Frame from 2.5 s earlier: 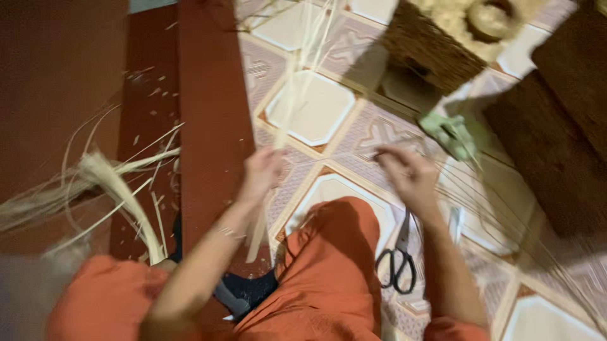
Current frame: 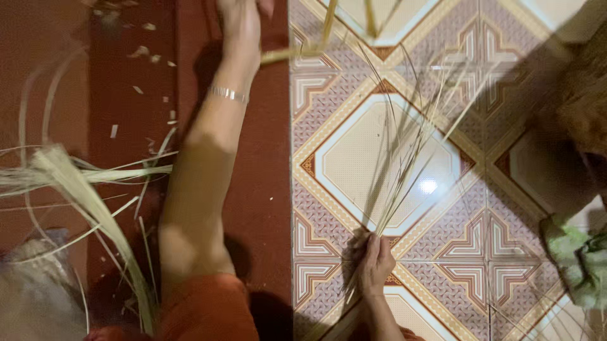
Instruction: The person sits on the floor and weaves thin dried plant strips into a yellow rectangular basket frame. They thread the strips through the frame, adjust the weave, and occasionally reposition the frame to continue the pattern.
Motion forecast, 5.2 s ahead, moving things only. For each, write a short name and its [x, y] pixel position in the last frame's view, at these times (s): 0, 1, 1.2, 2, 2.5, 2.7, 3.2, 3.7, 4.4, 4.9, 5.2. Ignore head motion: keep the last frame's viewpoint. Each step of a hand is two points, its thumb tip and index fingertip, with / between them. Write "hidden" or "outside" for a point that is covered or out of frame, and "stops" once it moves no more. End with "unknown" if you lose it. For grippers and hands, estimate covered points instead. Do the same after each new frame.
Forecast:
yellow rectangular basket frame: hidden [222, 247] [213, 241] [214, 250] [211, 240] [211, 241] [221, 250] [213, 296] [211, 266] [201, 264] [202, 274]
small bunch of thin dried strips: [403, 180] [549, 258] [445, 267] [450, 262] [444, 277] [446, 287] [448, 275] [440, 301] stops
right hand: [375, 234]/[366, 239] [515, 328]/[515, 311] [432, 322]/[440, 310] [421, 330]/[424, 317] [432, 337]/[431, 322] [434, 340]/[442, 328] [441, 323]/[446, 312] [410, 328]/[413, 323] [337, 277]/[340, 255] [327, 277]/[329, 274] [331, 277]/[327, 276]

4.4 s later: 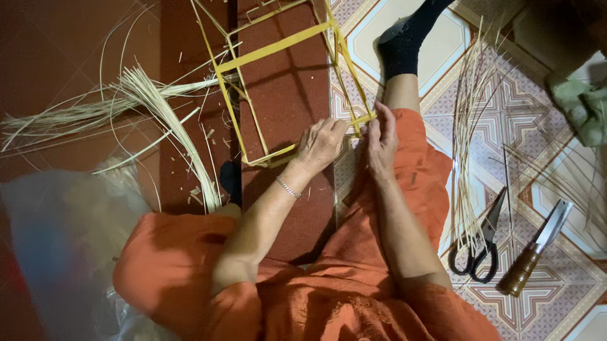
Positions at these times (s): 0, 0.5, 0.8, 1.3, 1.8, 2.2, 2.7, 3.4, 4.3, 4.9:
left hand: [339, 128]/[338, 129] [343, 130]/[342, 138] [343, 145]/[343, 141] [343, 142]/[342, 137] [348, 85]/[346, 81] [343, 68]/[341, 77] [344, 48]/[354, 61] [350, 81]/[351, 99] [220, 100]/[225, 107] [228, 88]/[231, 86]
right hand: [373, 119]/[374, 104] [364, 124]/[365, 124] [367, 127]/[363, 131] [354, 105]/[355, 110] [348, 107]/[353, 121] [342, 117]/[346, 131] [343, 115]/[342, 130] [344, 113]/[337, 114] [352, 105]/[350, 121] [353, 109]/[351, 123]

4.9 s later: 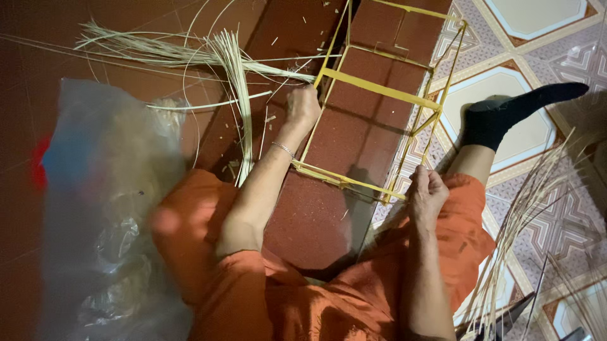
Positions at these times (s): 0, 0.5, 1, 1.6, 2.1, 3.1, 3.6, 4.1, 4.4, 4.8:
yellow rectangular basket frame: [377, 97] [374, 99] [368, 103] [375, 100] [368, 99] [377, 104] [382, 105] [377, 110] stops
left hand: [313, 97]/[316, 96] [316, 107]/[313, 106] [407, 145]/[396, 152] [366, 156]/[355, 166] [345, 150]/[326, 155] [383, 162]/[374, 166] [392, 165]/[390, 164] [402, 173]/[403, 172] [405, 174]/[397, 173] [406, 175]/[397, 172]
right hand: [422, 168]/[413, 179] [419, 169]/[405, 176] [384, 184]/[372, 188] [440, 188]/[439, 183] [467, 167]/[461, 158] [457, 180]/[462, 177] [419, 182]/[417, 176] [426, 187]/[421, 182] [472, 182]/[457, 176] [463, 170]/[460, 169]

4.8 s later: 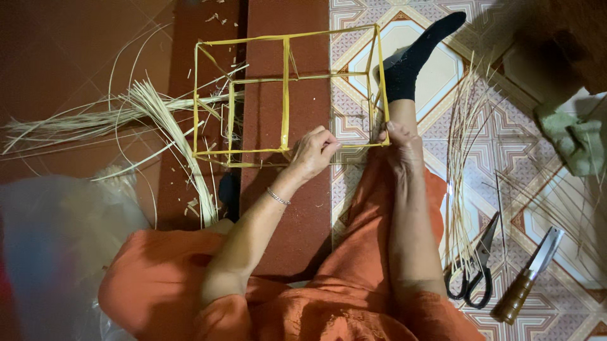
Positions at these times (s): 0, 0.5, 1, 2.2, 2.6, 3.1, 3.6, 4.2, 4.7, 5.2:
left hand: [339, 144]/[332, 145] [341, 143]/[335, 145] [343, 140]/[334, 140] [287, 85]/[288, 94] [290, 52]/[289, 59] [290, 41]/[292, 45] [289, 61]/[295, 72] [293, 93]/[291, 101] [293, 127]/[288, 138] [289, 128]/[282, 142]
right hand: [388, 120]/[386, 121] [387, 106]/[382, 118] [386, 80]/[381, 95] [388, 115]/[381, 126] [386, 120]/[383, 138] [389, 125]/[383, 142] [389, 121]/[382, 136] [391, 115]/[382, 132] [390, 112]/[384, 132] [389, 108]/[384, 129]

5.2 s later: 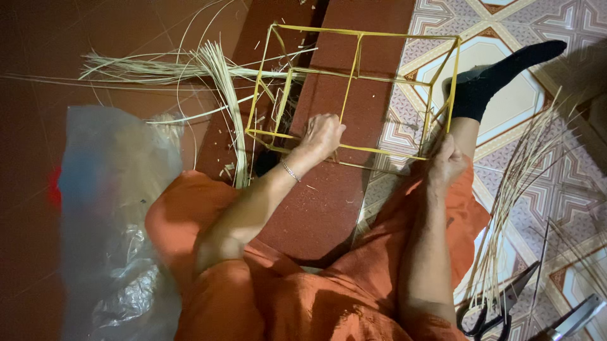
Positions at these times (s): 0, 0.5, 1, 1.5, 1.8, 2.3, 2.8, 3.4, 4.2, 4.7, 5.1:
yellow rectangular basket frame: [353, 95] [352, 95] [352, 95] [350, 95] [351, 94] [350, 95] [353, 94] [356, 90] [333, 67] [357, 51] [416, 44]
left hand: [342, 123]/[331, 136] [334, 135]/[327, 146] [340, 132]/[331, 131] [341, 131]/[335, 142] [346, 131]/[337, 139] [335, 158]/[331, 153] [346, 146]/[345, 144] [352, 153]/[360, 145] [229, 125]/[229, 112] [254, 66]/[262, 74] [247, 90]/[244, 61]
right hand: [453, 129]/[441, 150] [453, 130]/[439, 147] [455, 129]/[438, 142] [453, 138]/[466, 128] [361, 147]/[365, 147] [360, 142]/[369, 149] [360, 144]/[366, 148] [342, 142]/[349, 141] [408, 93]/[407, 98] [455, 90]/[442, 100] [483, 113]/[467, 114]

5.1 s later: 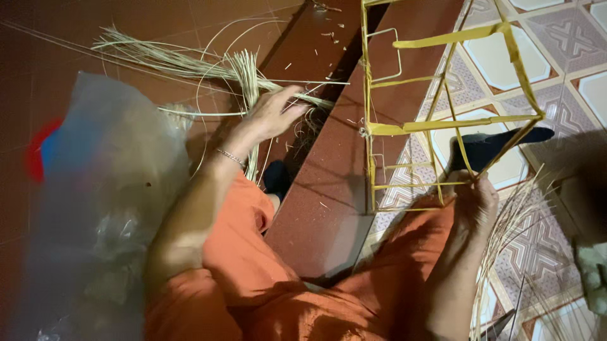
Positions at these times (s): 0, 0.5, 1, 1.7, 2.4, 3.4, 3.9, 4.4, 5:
yellow rectangular basket frame: [441, 109] [435, 116] [445, 127] [442, 134] [444, 128] [465, 140] [464, 132] [465, 138] [477, 137]
left hand: [298, 109]/[299, 83] [322, 64]/[311, 82] [376, 131]/[382, 126] [301, 125]/[307, 101] [364, 133]/[370, 137] [439, 178]/[452, 173] [453, 179]/[451, 177] [429, 182]/[443, 162] [426, 185]/[456, 136]
right hand: [486, 177]/[471, 174] [462, 188]/[458, 179] [459, 195]/[452, 189] [460, 206]/[447, 196] [458, 207]/[447, 198] [505, 221]/[521, 216] [485, 182]/[491, 179] [481, 177]/[489, 172] [435, 173]/[442, 167]

